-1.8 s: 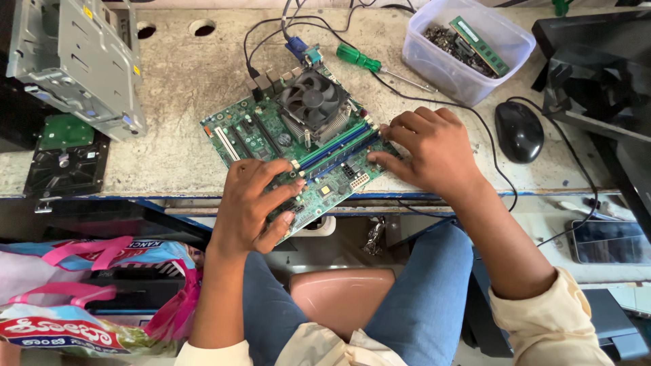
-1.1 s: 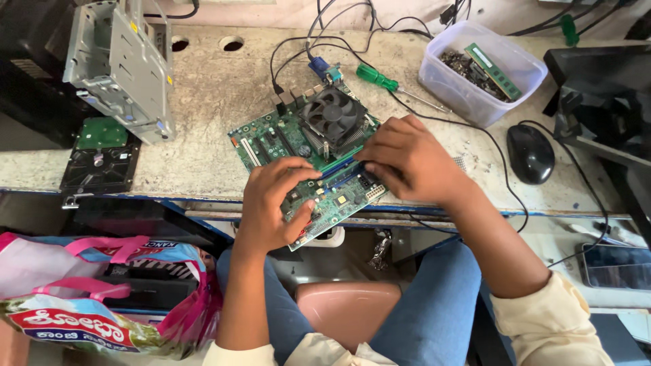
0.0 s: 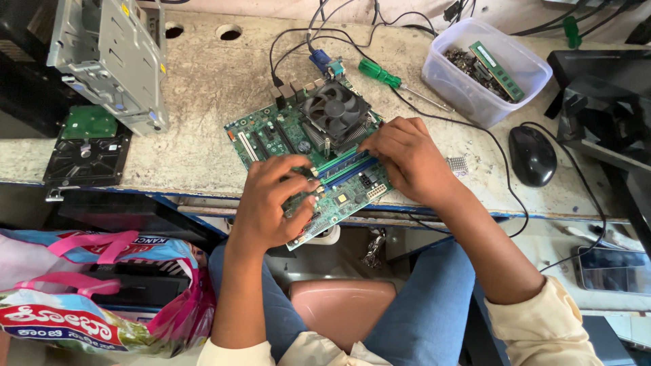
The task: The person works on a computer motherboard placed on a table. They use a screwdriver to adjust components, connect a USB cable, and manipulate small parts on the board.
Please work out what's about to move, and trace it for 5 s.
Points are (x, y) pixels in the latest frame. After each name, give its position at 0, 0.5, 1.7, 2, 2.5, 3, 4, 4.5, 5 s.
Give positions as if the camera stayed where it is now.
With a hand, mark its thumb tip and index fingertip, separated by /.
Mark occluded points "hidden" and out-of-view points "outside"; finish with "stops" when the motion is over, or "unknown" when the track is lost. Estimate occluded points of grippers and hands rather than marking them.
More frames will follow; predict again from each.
green RAM stick: (346, 161) (348, 163) (357, 157) (357, 158) (357, 157) (355, 157) (358, 153) stops
left hand: (312, 203)/(311, 190) (310, 202)/(315, 173) (309, 201)/(323, 170) stops
right hand: (385, 162)/(365, 150) (379, 161)/(361, 150) (417, 148)/(401, 146) (420, 144)/(404, 144) (410, 148)/(393, 135) (411, 148)/(393, 132) (398, 139)/(396, 134) (402, 132)/(401, 129) (401, 134)/(400, 129)

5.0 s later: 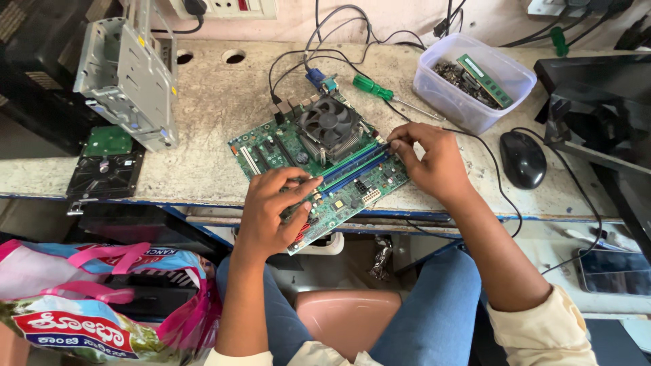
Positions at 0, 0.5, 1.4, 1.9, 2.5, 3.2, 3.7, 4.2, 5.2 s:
right hand: (394, 144)/(393, 140) (396, 142)/(394, 139) (393, 145)/(389, 140) (393, 144)/(389, 140) (392, 144)/(387, 139) (389, 147)/(387, 141) (389, 147)/(385, 142) (389, 148)/(384, 146) (364, 177)/(358, 160)

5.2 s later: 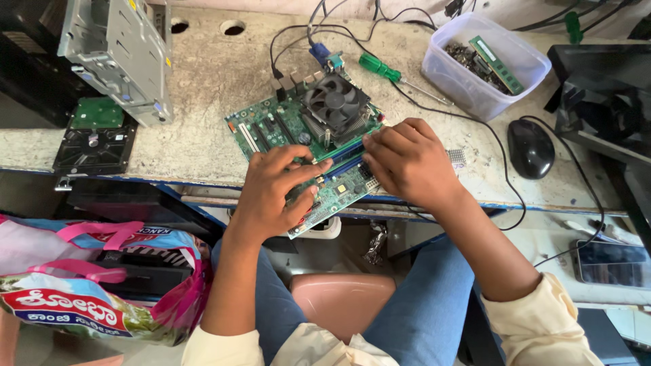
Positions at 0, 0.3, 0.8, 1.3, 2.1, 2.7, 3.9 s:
left hand: (314, 194)/(329, 166) (314, 194)/(329, 167) (321, 189)/(331, 165) (359, 221)/(332, 167) (337, 199)/(323, 156) (328, 190)/(326, 150) (344, 217)/(330, 162)
right hand: (370, 159)/(365, 141) (368, 157)/(366, 148) (371, 155)/(371, 146) (371, 216)/(369, 139) (354, 202)/(357, 142) (354, 206)/(360, 145) (366, 207)/(371, 145)

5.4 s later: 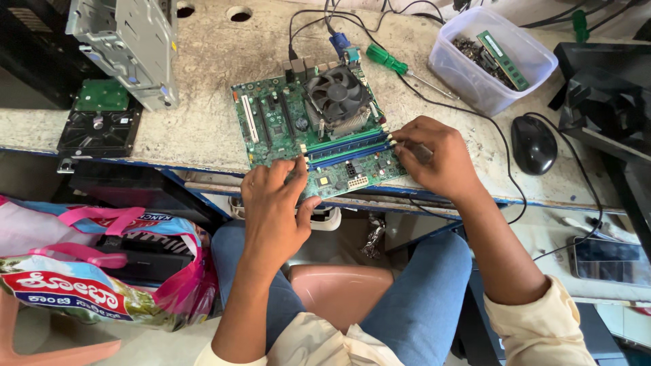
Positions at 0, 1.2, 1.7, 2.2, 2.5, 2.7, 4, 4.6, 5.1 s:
left hand: (317, 202)/(307, 165) (346, 196)/(335, 148) (335, 165)/(339, 134) (333, 159)/(336, 137) (335, 161)/(336, 136) (332, 160)/(335, 136) (352, 200)/(330, 144) (333, 197)/(296, 154) (333, 197)/(301, 155)
right hand: (401, 152)/(394, 139) (360, 194)/(363, 133) (379, 182)/(369, 128) (378, 185)/(369, 132) (378, 185)/(367, 133) (378, 183)/(367, 133) (363, 202)/(386, 109) (382, 165)/(398, 132) (381, 165)/(395, 133)

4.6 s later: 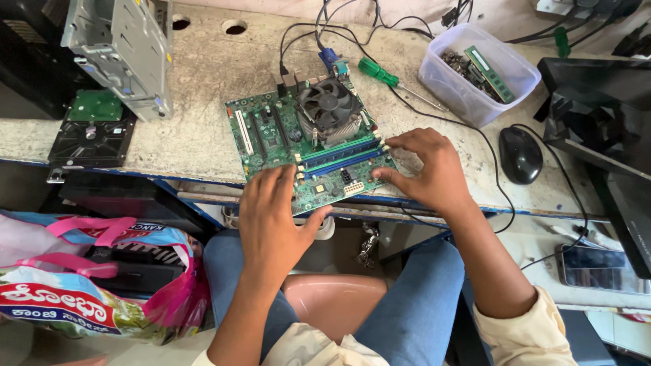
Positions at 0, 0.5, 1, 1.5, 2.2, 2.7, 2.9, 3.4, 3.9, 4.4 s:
left hand: (327, 209)/(291, 167) (327, 209)/(295, 168) (331, 207)/(296, 167) (329, 213)/(300, 163) (301, 212)/(299, 167) (315, 212)/(298, 163) (329, 208)/(296, 155) (294, 179)/(299, 149) (296, 181)/(304, 157) (292, 183)/(297, 154)
right hand: (374, 177)/(389, 145) (374, 178)/(387, 147) (369, 182)/(384, 128) (365, 197)/(386, 130) (363, 193)/(387, 141) (364, 199)/(390, 122) (377, 178)/(378, 135) (382, 154)/(358, 137) (383, 139)/(365, 128) (380, 135)/(369, 129)

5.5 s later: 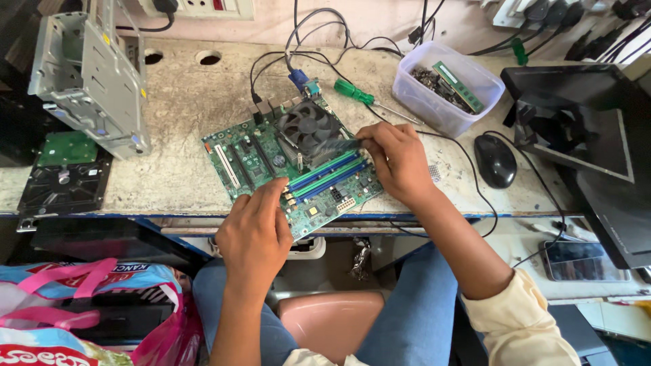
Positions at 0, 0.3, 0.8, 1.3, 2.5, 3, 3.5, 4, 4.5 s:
green RAM stick: (330, 154) (327, 156) (320, 173) (321, 173) (330, 173) (331, 175) (335, 176) (338, 167) (341, 165)
left hand: (275, 209)/(282, 177) (275, 209)/(281, 177) (276, 206)/(282, 174) (280, 210)/(290, 174) (314, 190)/(308, 164) (312, 189)/(308, 166) (314, 189)/(307, 169) (320, 187)/(316, 163) (322, 188)/(316, 164)
right hand: (367, 145)/(360, 138) (361, 148)/(354, 145) (360, 161)/(344, 156) (356, 165)/(338, 156) (353, 210)/(338, 154) (358, 213)/(338, 157) (358, 214)/(339, 155) (462, 330)/(468, 324) (504, 326)/(525, 320)

